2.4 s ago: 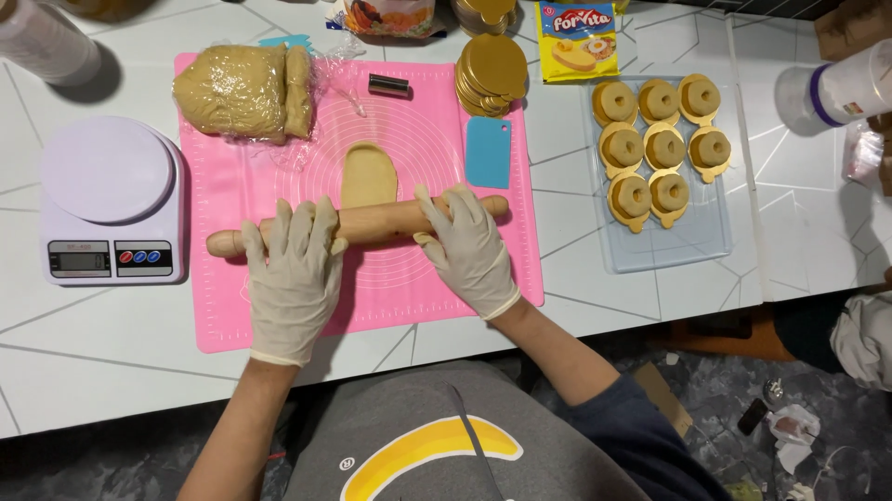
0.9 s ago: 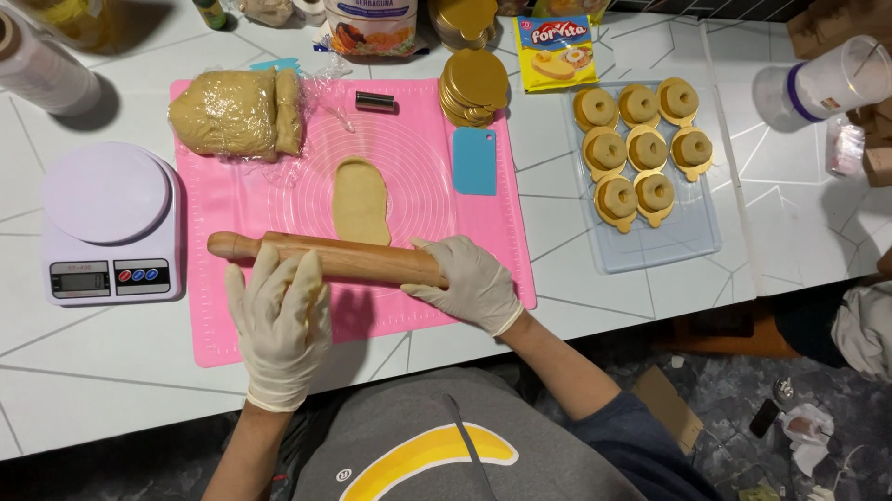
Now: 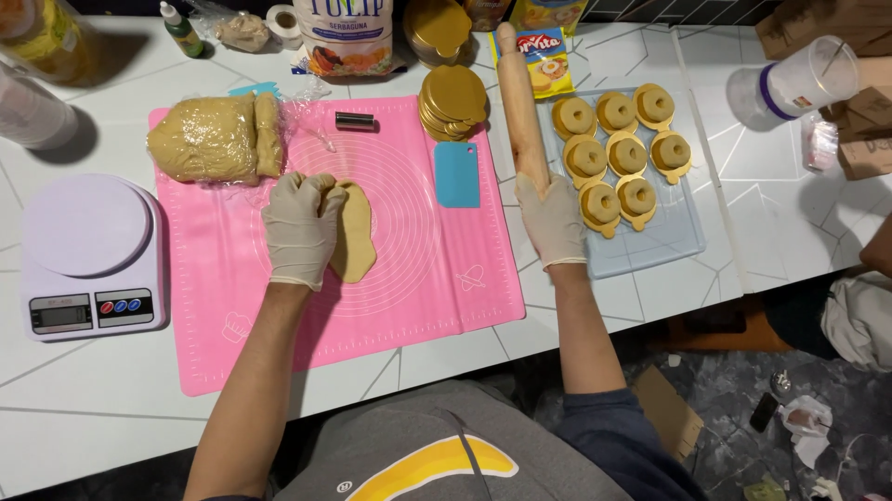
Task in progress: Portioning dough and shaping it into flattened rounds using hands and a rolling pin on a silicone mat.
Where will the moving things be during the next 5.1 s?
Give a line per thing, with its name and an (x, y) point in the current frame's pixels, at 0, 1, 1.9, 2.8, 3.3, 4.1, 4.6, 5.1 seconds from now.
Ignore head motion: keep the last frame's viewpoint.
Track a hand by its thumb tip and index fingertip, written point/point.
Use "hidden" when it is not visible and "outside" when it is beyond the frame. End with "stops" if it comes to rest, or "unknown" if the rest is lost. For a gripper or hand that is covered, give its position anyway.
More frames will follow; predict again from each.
small piece of dough: (351, 232) (346, 235) (373, 221) (382, 216) (373, 216) (375, 222) (391, 220) (397, 206)
left hand: (344, 196)/(329, 182) (312, 181)/(316, 160) (340, 183)/(348, 199) (367, 193)/(369, 207) (325, 183)/(333, 202) (356, 202)/(358, 216) (383, 214)/(381, 214) (375, 211)/(371, 221)
right hand: (515, 175)/(536, 179) (355, 200)/(350, 203) (376, 178)/(372, 178) (378, 176)/(373, 180) (389, 173)/(390, 170) (402, 168)/(367, 172) (391, 170)/(373, 170) (408, 165)/(414, 184)

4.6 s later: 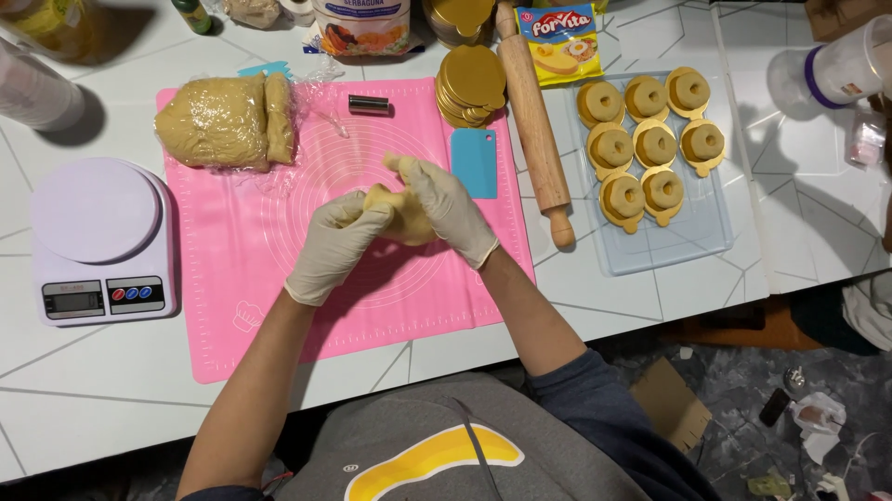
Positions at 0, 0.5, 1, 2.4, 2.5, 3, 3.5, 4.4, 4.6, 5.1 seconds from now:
small piece of dough: (403, 216) (409, 201) (411, 238) (371, 198) (359, 184) (364, 196) (406, 168) (372, 193) (357, 181) (380, 188)
left hand: (394, 206)/(392, 206) (386, 203)/(381, 214) (420, 257)/(411, 270) (408, 207)/(407, 193) (382, 192)/(375, 176) (376, 184)/(365, 217) (397, 207)/(356, 159) (387, 208)/(342, 161) (362, 197)/(338, 158) (382, 209)/(346, 164)
right hand: (403, 162)/(385, 161) (421, 156)/(427, 176) (402, 178)/(418, 195) (401, 159)/(377, 154) (399, 170)/(378, 155) (386, 179)/(360, 170) (423, 153)/(426, 126) (382, 186)/(372, 165) (373, 201)/(360, 171) (376, 196)/(371, 185)

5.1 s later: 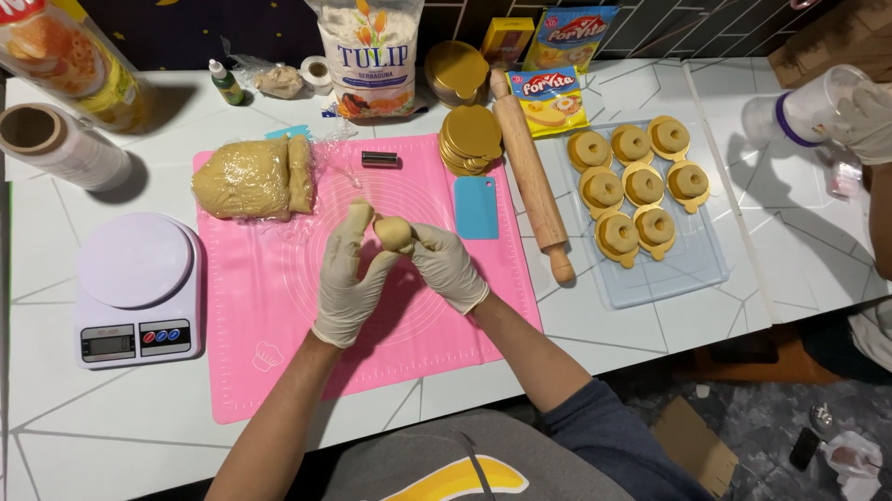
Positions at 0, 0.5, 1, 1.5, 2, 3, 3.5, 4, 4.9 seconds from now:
small piece of dough: (393, 232) (380, 229) (384, 237) (407, 223) (386, 236) (394, 230) (405, 266) (419, 283) (397, 312)
left hand: (395, 251)/(363, 212) (384, 237)/(369, 219) (381, 248)/(370, 242) (402, 250)/(405, 239) (397, 250)/(363, 213) (393, 255)/(373, 206) (373, 252)/(367, 209) (430, 284)/(404, 226) (427, 349)/(402, 232)
right hand: (390, 240)/(385, 230) (383, 242)/(402, 185) (398, 244)/(390, 225) (394, 233)/(400, 203) (388, 245)/(383, 210) (383, 238)/(386, 215) (406, 247)/(389, 200) (420, 254)/(404, 197) (422, 327)/(410, 239)

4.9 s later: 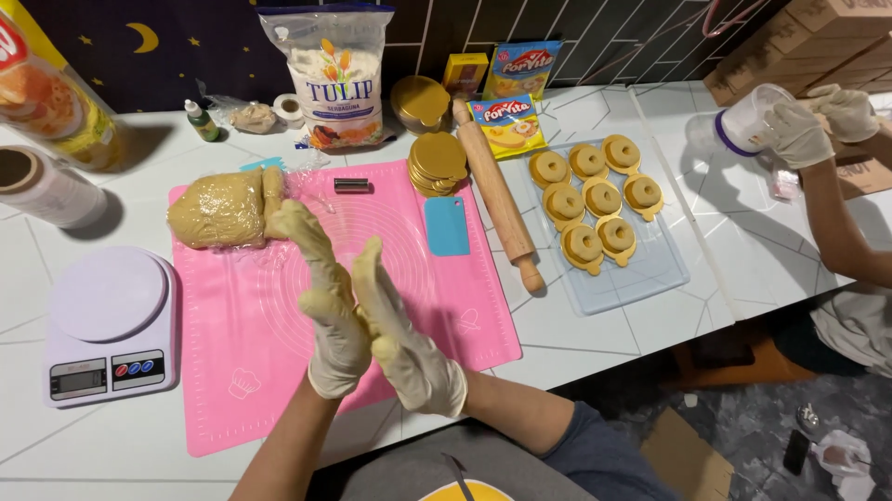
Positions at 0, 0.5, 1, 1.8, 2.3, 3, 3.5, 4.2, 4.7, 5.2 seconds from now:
small piece of dough: (362, 317) (403, 314) (390, 311) (361, 313) (394, 311) (378, 305) (392, 301) (399, 316) (395, 317) (392, 318)
left hand: (391, 348)/(366, 244) (388, 344)/(364, 255) (370, 276)/(399, 256) (344, 321)/(336, 233) (359, 321)/(362, 243) (312, 295)/(315, 205) (376, 269)/(353, 225) (371, 338)/(342, 246) (321, 311)/(315, 218) (361, 338)/(334, 237)
right hand: (386, 328)/(373, 250) (400, 321)/(374, 238) (402, 289)/(395, 217) (376, 299)/(356, 244) (372, 317)/(349, 226) (462, 250)/(386, 186) (394, 282)/(368, 237) (396, 264)/(368, 207) (375, 290)/(357, 239) (388, 316)/(358, 234)

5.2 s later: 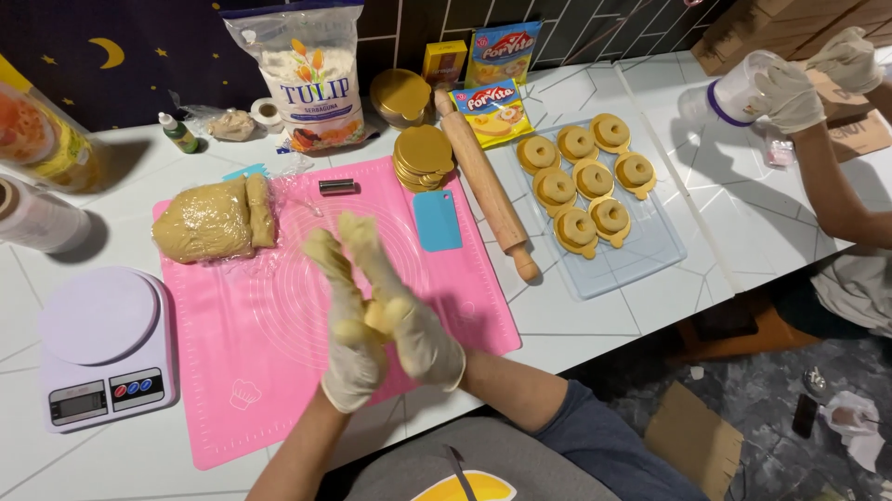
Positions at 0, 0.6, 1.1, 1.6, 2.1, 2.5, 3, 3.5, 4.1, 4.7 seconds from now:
small piece of dough: (376, 319) (358, 321) (346, 322) (344, 265) (337, 276) (338, 275) (344, 270) (338, 274) (334, 276) (349, 272)
left hand: (347, 341)/(315, 239) (353, 363)/(324, 256) (242, 278)/(205, 218) (227, 245)/(255, 256) (327, 284)/(322, 262) (326, 285)/(323, 256) (345, 294)/(332, 256) (305, 299)/(292, 254) (310, 300)/(312, 261) (373, 304)/(347, 266)
right hand: (368, 319)/(335, 236) (355, 326)/(333, 254) (329, 340)/(324, 289) (324, 289)/(328, 241) (346, 291)/(342, 250) (344, 290)/(342, 249) (346, 290)/(342, 254) (346, 303)/(338, 261) (336, 292)/(325, 253) (366, 254)/(355, 239)

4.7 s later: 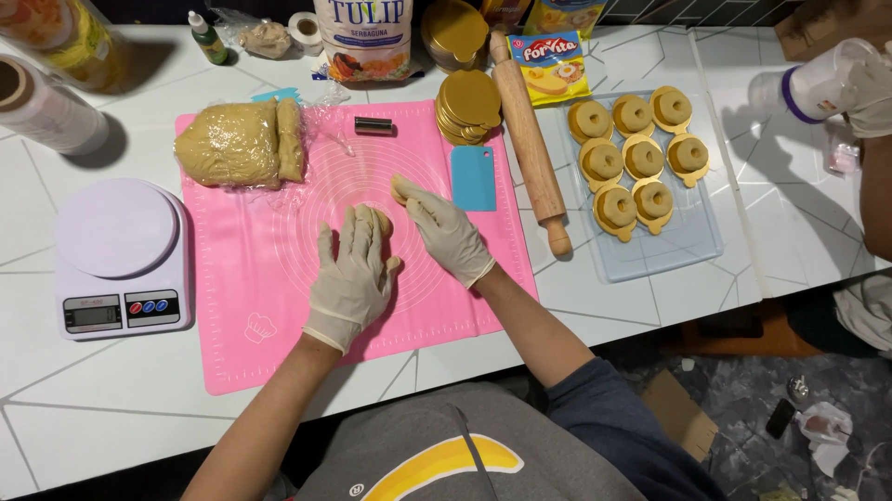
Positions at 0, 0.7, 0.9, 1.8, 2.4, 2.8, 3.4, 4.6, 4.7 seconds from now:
small piece of dough: (378, 223) (380, 219) (380, 220) (360, 221) (372, 221) (379, 220) (368, 223) (377, 203) (378, 204)
left hand: (399, 260)/(377, 216) (413, 250)/(373, 207) (410, 244)/(372, 202) (329, 233)/(328, 192) (412, 249)/(382, 202) (379, 243)/(375, 205) (350, 222)/(352, 189) (381, 228)/(356, 184) (381, 222)/(358, 185)
right hand: (401, 207)/(391, 189) (403, 201)/(390, 189) (401, 203)/(388, 190) (352, 257)/(339, 213) (416, 202)/(403, 177) (408, 205)/(393, 183) (381, 246)/(369, 213) (386, 217)/(385, 190) (382, 217)/(383, 187)

